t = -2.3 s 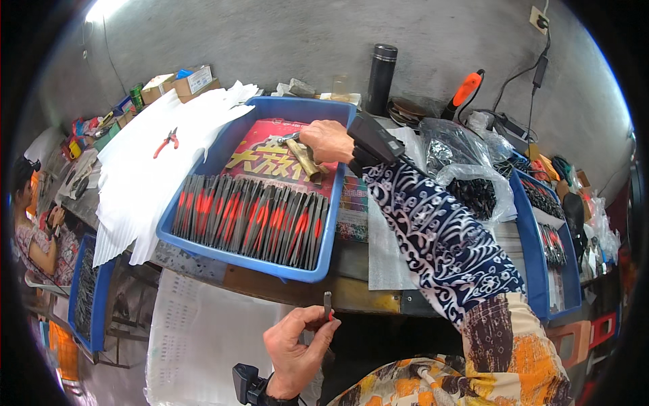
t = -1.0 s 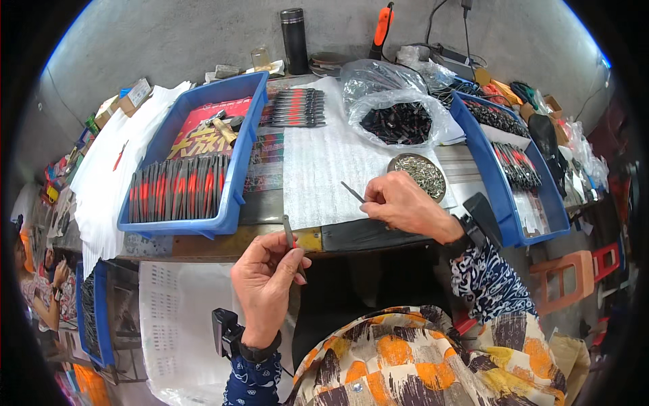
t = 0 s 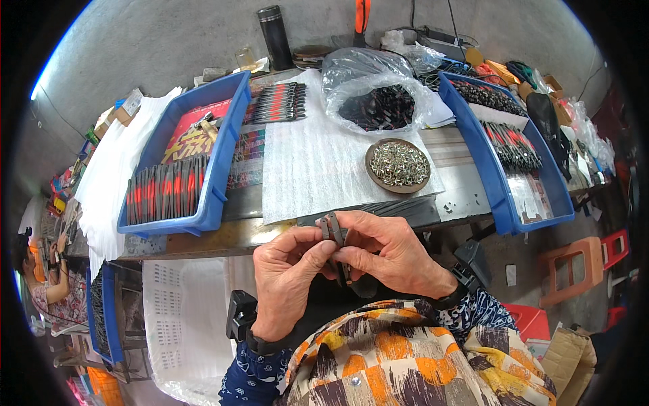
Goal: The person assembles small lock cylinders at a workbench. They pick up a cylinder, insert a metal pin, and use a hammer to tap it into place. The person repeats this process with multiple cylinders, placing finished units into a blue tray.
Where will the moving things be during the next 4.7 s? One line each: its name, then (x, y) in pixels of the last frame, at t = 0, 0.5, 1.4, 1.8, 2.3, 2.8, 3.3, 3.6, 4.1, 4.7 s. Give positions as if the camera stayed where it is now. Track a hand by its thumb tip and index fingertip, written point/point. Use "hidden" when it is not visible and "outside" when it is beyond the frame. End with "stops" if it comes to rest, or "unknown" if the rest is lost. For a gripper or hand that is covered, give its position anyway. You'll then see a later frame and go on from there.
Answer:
dark flat strip with red patch: (331, 247) (334, 248) (314, 215) (283, 196) (270, 190) (293, 216) (324, 264) (332, 252) (336, 237) (332, 268)
dark gray flat strip: (340, 247) (342, 248) (322, 212) (291, 193) (279, 188) (300, 214) (331, 265) (338, 254) (342, 238) (337, 269)
left hand: (328, 243)/(329, 235) (332, 245)/(333, 236) (309, 201)/(311, 195) (273, 179)/(278, 174) (260, 173)/(263, 168) (287, 202)/(288, 200) (327, 247)/(331, 244) (312, 225)/(327, 228) (343, 251)/(330, 228) (326, 264)/(336, 262)
right hand: (337, 256)/(322, 220) (337, 258)/(321, 222) (317, 221)/(295, 178) (285, 195)/(266, 171) (271, 190)/(253, 167) (297, 215)/(275, 182) (336, 235)/(329, 228) (347, 221)/(337, 215) (351, 214)/(345, 205) (351, 255)/(337, 240)

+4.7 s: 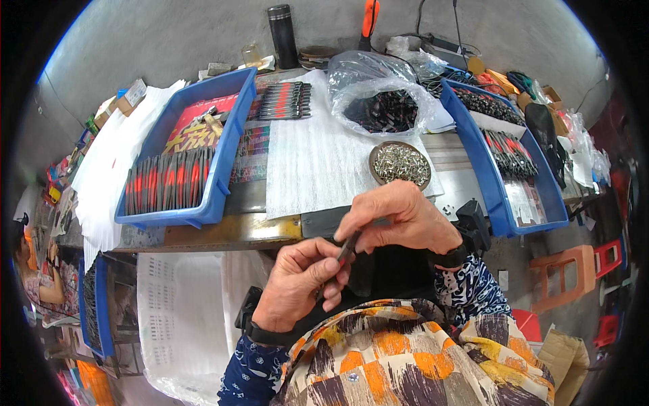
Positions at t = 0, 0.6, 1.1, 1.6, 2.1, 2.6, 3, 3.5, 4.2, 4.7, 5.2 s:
dark flat strip with red patch: (338, 263) (345, 252) (335, 227) (318, 220) (318, 219) (333, 237) (334, 250) (344, 264) (348, 287) (352, 293) (348, 289)
dark gray flat strip: (343, 264) (349, 255) (338, 230) (320, 223) (320, 222) (335, 241) (337, 254) (345, 267) (349, 289) (353, 295) (349, 291)
small black plastic piece with red band: hidden hidden hidden (389, 129) (384, 124) (366, 216) (363, 231) (361, 256) (363, 278) (365, 286) (365, 280)
left hand: (332, 259)/(342, 257) (340, 259)/(346, 244) (340, 233)/(332, 219) (322, 226)/(317, 212) (322, 225)/(317, 211) (333, 246)/(331, 229) (335, 257)/(333, 241) (343, 270)/(343, 256) (352, 289)/(350, 276) (356, 297)/(355, 283) (356, 288)/(355, 275)
right hand: (357, 250)/(344, 235) (362, 255)/(351, 240) (347, 223)/(342, 214) (397, 128)/(393, 126) (386, 127)/(383, 118) (366, 222)/(357, 209) (367, 234)/(355, 226) (365, 253)/(353, 250) (368, 280)/(363, 268) (371, 292)/(368, 279) (371, 286)/(366, 272)

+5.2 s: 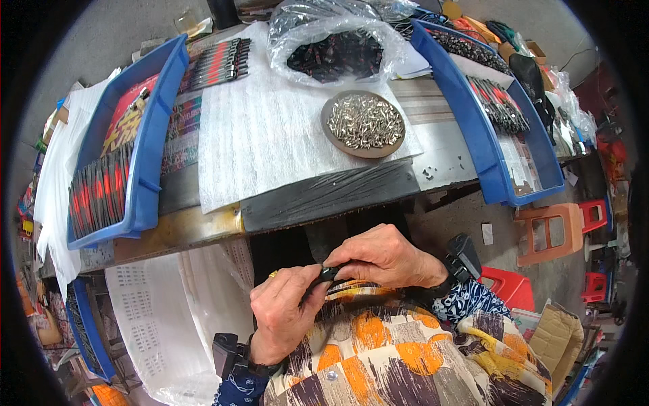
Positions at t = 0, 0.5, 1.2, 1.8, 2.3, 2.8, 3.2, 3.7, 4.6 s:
dark flat strip with red patch: (311, 285) (301, 263) (283, 249) (294, 259) (309, 260) hidden hidden hidden hidden
dark gray flat strip: (313, 287) (303, 265) (286, 252) (297, 261) (312, 262) hidden hidden hidden hidden
small black plastic piece with red band: (331, 272) (326, 242) (309, 227) (318, 237) (321, 247) (322, 249) (323, 252) (322, 249) (327, 249)
small metal pin: hidden hidden (377, 154) (367, 185) (328, 241) (327, 247) (323, 249) (322, 245) (321, 243)
left hand: (321, 282)/(317, 268) (309, 259)/(306, 242) (298, 242)/(291, 229) (304, 256)/(299, 240) (310, 265)/(308, 247) (313, 262)/(310, 245) (314, 262)/(312, 248) (316, 260)/(314, 245) (317, 261)/(314, 243)
right hand: (339, 279)/(331, 263) (366, 204)/(367, 185) (386, 161)/(385, 150) (374, 188)/(381, 178) (336, 242)/(339, 231) (337, 249)/(337, 238) (337, 254)/(336, 242) (331, 250)/(332, 238) (325, 241)/(325, 249)

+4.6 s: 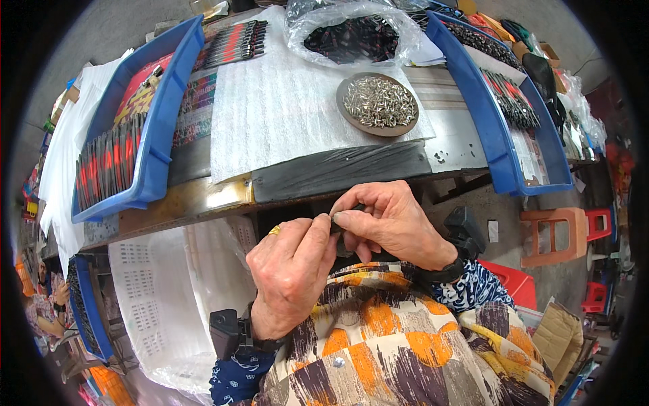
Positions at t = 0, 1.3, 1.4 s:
small black plastic piece with red band: (338, 223) (334, 194) (332, 193)
left hand: (327, 236)/(325, 216) (320, 213)/(317, 193) (319, 212)/(315, 192)
right hand: (336, 214)/(335, 224) (396, 148)/(396, 133) (400, 144)/(400, 126)

